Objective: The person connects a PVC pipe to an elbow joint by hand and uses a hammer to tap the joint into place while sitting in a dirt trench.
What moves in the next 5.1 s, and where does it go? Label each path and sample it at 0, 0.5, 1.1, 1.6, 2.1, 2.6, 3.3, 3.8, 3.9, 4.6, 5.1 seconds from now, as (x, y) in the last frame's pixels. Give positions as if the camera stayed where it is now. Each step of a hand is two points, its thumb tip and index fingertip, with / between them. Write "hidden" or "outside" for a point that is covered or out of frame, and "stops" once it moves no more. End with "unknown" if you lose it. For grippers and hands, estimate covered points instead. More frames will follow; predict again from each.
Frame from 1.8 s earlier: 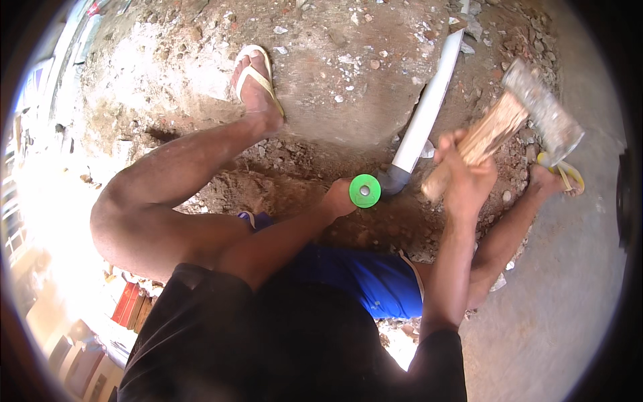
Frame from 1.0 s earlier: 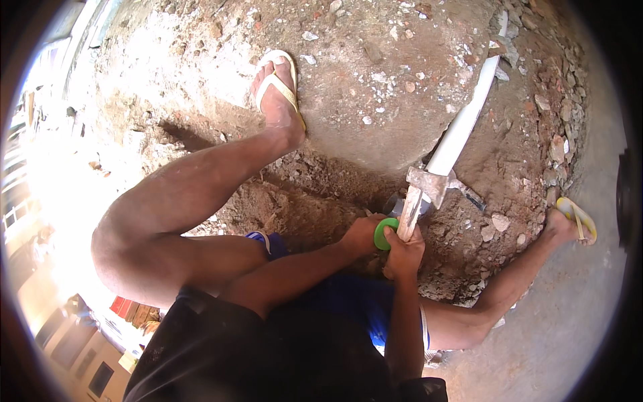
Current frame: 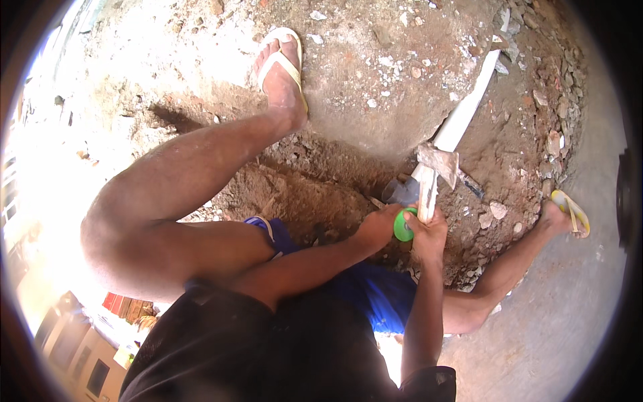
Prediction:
wooden-handled hammer: (429, 188) (428, 187) (436, 191) (507, 278) (419, 211) (419, 185) (439, 195) (418, 184) (415, 179) (563, 263) (524, 202)
chisel with green hand guard: (400, 221) (401, 220) (410, 218) (420, 200) (402, 194) (396, 217) (408, 226) (396, 217) (394, 215) (403, 186) (394, 178)
left hand: (399, 223)/(400, 209) (402, 223)/(403, 205) (401, 212)/(405, 204) (401, 200)/(408, 191) (400, 200)/(401, 185) (403, 220)/(403, 210) (414, 235)/(416, 221) (401, 222)/(403, 208) (400, 220)/(401, 206) (398, 195)/(397, 185) (393, 190)/(389, 178)
right hand: (406, 213)/(414, 204) (407, 213)/(415, 205) (420, 212)/(428, 207) (474, 249)/(484, 244) (425, 235)/(430, 230) (401, 209)/(410, 200) (413, 221)/(423, 213) (399, 209)/(407, 201) (398, 207)/(407, 200) (554, 242)/(555, 232) (476, 213)/(488, 204)

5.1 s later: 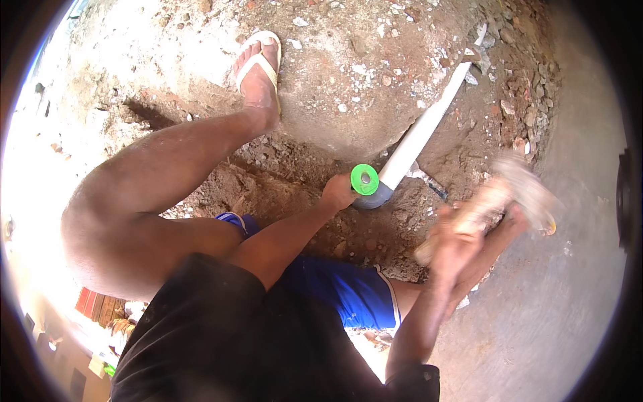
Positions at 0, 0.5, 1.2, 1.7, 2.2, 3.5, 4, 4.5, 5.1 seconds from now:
wooden-handled hammer: (487, 204) (421, 180) (468, 146) (385, 193) (408, 226) (411, 223) (380, 181) (415, 213) (415, 179)
chisel with green hand guard: (362, 181) (364, 186) (365, 199) (361, 218) (371, 234) (373, 192) (357, 208) (374, 222) (381, 202)
left hand: (360, 193)/(357, 181) (361, 194)/(360, 184) (364, 206)/(364, 197) (366, 225)/(366, 213) (374, 238)/(379, 229) (369, 198)/(372, 187) (365, 215)/(364, 202) (379, 228)/(383, 216) (382, 206)/(384, 195)
right hand: (441, 214)/(452, 206) (399, 196)/(406, 190) (419, 148)/(428, 139) (362, 214)/(373, 204) (376, 236)/(385, 229) (400, 243)/(408, 238) (362, 203)/(371, 194) (382, 225)/(393, 219) (391, 192)/(399, 188)

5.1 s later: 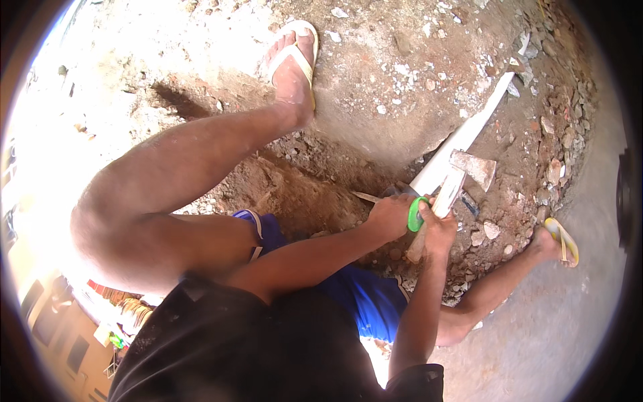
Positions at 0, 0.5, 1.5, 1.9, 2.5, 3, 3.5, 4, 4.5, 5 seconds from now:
wooden-handled hammer: (449, 192) (570, 258) (548, 268) (541, 241) (490, 238) (418, 217) (423, 219) (445, 221) (483, 233) (435, 225)
chisel with green hand guard: (411, 212) (411, 170) (413, 178) (407, 171) (413, 187) (396, 184) (360, 137) (395, 173) (405, 184) (402, 187)
left hand: (412, 216)/(415, 204) (407, 187)/(403, 173) (407, 193)/(408, 177) (402, 186)/(402, 171) (399, 198)/(401, 186) (388, 195)/(390, 184) (372, 152)/(375, 147) (387, 186)/(395, 177) (394, 198)/(401, 184) (392, 199)/(394, 188)
right hand: (423, 203)/(431, 198) (575, 249)/(577, 235) (546, 245)/(546, 244) (536, 224)/(536, 225) (464, 230)/(467, 230) (405, 233)/(410, 229) (405, 235)/(410, 229) (423, 234)/(429, 229) (463, 241)/(467, 235) (425, 243)/(432, 240)

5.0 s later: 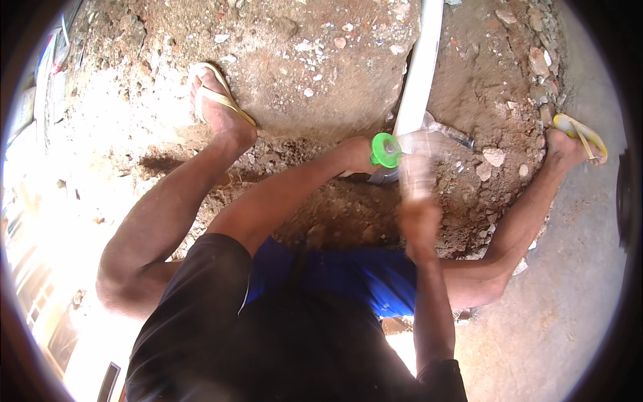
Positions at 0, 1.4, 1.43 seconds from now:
wooden-handled hammer: (418, 179) (398, 172) (403, 170)
chisel with green hand guard: (381, 153) (368, 208) (371, 206)
left hand: (374, 169)/(374, 156) (372, 207)/(378, 197) (374, 204)/(380, 193)
right hand: (414, 203)/(422, 196) (375, 199)/(383, 194) (379, 194)/(387, 190)

